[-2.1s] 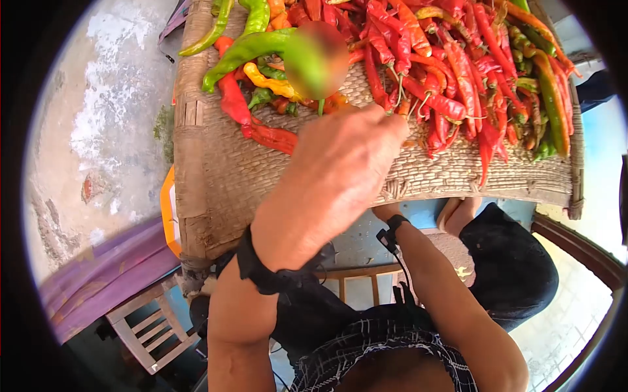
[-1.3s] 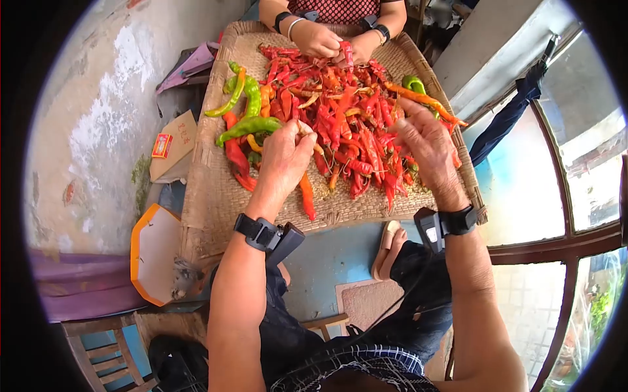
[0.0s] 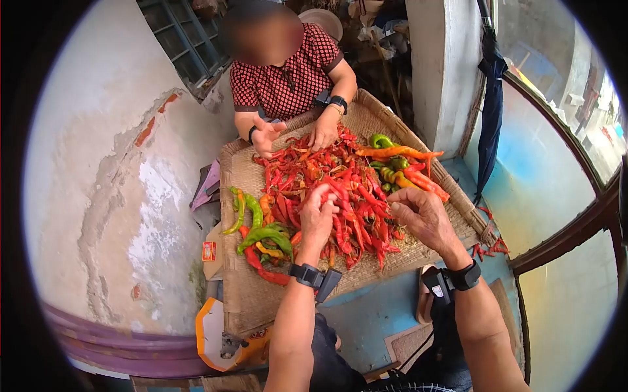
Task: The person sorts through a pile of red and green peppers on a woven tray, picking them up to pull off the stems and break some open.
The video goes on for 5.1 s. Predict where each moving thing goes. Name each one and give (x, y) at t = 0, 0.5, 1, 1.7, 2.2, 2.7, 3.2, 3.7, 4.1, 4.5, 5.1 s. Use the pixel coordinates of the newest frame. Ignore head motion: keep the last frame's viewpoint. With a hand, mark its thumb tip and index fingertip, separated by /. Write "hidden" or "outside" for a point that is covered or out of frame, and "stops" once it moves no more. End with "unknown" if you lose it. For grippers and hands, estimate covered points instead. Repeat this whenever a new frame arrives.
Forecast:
curved red pepper: hidden hidden hidden hidden (352, 233) (352, 233) (320, 205) (296, 182) (298, 205) (298, 205) hidden
pointed red pepper: hidden hidden hidden hidden hidden hidden (366, 199) (375, 203) (365, 211) (350, 211) hidden
left hand: (332, 200)/(327, 187) (349, 209)/(344, 194) (359, 224)/(357, 221) (349, 222)/(340, 211) (332, 205)/(333, 205) (343, 214)/(340, 208) (355, 243)/(347, 236) (296, 198)/(285, 191) (360, 225)/(358, 219) (344, 213)/(346, 204) (321, 225)/(323, 215)
right hand: (394, 207)/(392, 204) (383, 222)/(384, 218) (379, 196)/(377, 202) (379, 191)/(379, 201) (360, 221)/(364, 214) (356, 226)/(358, 218) (364, 198)/(364, 204) (374, 203)/(375, 212) (362, 215)/(366, 224) (362, 210)/(365, 227) (367, 212)/(364, 213)

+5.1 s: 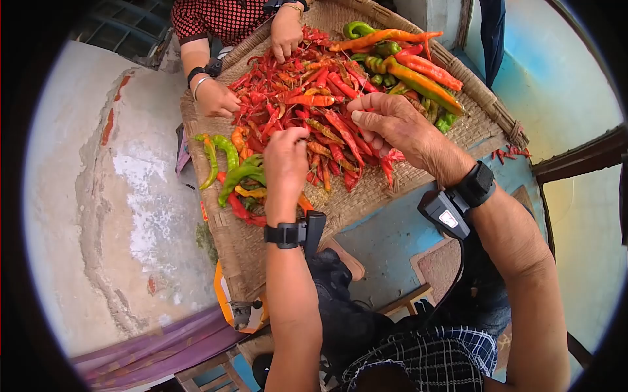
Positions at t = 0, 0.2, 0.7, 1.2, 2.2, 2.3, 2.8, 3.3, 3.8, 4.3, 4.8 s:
thin yellow-orange pepper: (323, 129) (323, 129) (332, 130) (310, 103) hidden hidden hidden hidden hidden hidden hidden
slender red pepper: hidden hidden hidden hidden hidden hidden hidden (291, 132) (289, 131) (273, 108) hidden
left hand: (303, 145)/(302, 131) (313, 153)/(311, 142) (319, 146)/(316, 138) (310, 131)/(303, 107) (322, 143)/(314, 122) (320, 147)/(316, 128) (288, 125)/(287, 118) (306, 140)/(307, 134) (290, 134)/(276, 131) (299, 120)/(302, 125) (311, 142)/(303, 144)
right hand: (353, 114)/(352, 116) (353, 111)/(351, 118) (362, 116)/(359, 118) (367, 113)/(367, 119) (349, 124)/(353, 135) (350, 123)/(354, 134) (356, 120)/(361, 129) (348, 120)/(350, 128) (347, 119)/(351, 130) (353, 115)/(357, 126) (354, 115)/(360, 127)

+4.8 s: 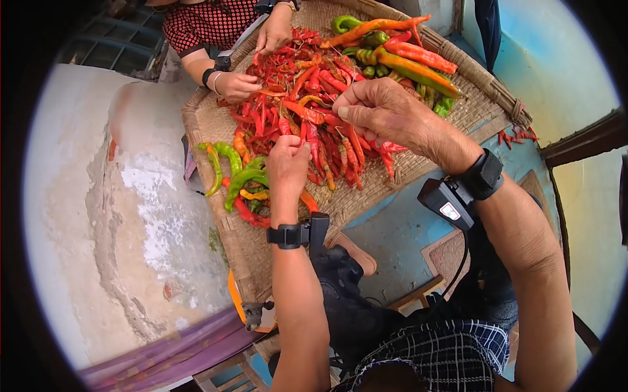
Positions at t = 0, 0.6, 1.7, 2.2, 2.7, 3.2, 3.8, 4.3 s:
withered pale orange pepper: hidden hidden hidden (328, 141) (331, 140) (260, 116) hidden hidden
left hand: (308, 140)/(301, 142) (296, 129)/(284, 127) (356, 151)/(337, 150) (334, 155)/(321, 142) (333, 146)/(326, 137) (262, 125)/(253, 123) (325, 153)/(316, 144) (292, 149)/(285, 137)
right hand: (341, 110)/(349, 122) (333, 114)/(340, 123) (336, 108)/(343, 115) (349, 111)/(352, 113) (347, 115)/(348, 116) (333, 124)/(334, 122) (369, 90)/(369, 90) (325, 138)/(325, 135)

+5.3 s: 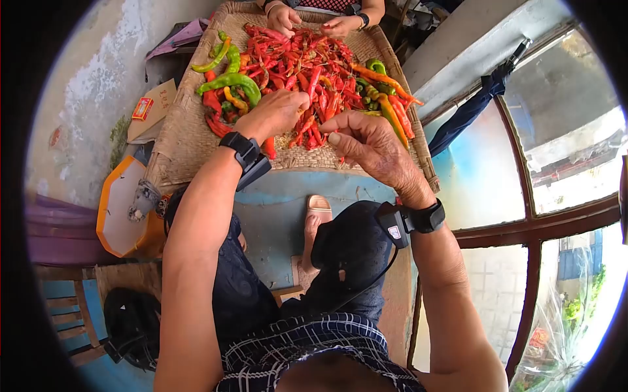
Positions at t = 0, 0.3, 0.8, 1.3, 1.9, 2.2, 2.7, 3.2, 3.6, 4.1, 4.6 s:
broad red pepper: hidden hidden hidden hidden (345, 84) (333, 87) (346, 79) (314, 43) (318, 57) stops
shriveled orange pepper: hidden hidden hidden hidden hidden hidden hidden (337, 107) (347, 94) (328, 72) hidden
left hand: (297, 111)/(301, 107) (293, 118)/(297, 116) (308, 109)/(318, 103) (298, 99)/(304, 93) (300, 94)/(301, 87) (305, 94)/(305, 91) (335, 99)/(333, 93) (306, 59)/(309, 61) (341, 103)/(345, 93) (332, 79)/(337, 84) (302, 103)/(295, 104)
right hand: (330, 139)/(325, 132) (334, 144)/(331, 137) (351, 107)/(355, 105) (312, 119)/(313, 111) (348, 99)/(345, 99) (340, 91)/(335, 99) (351, 84)/(342, 93) (346, 101)/(345, 104) (351, 89)/(347, 91) (330, 109)/(330, 96) (343, 106)/(344, 101)

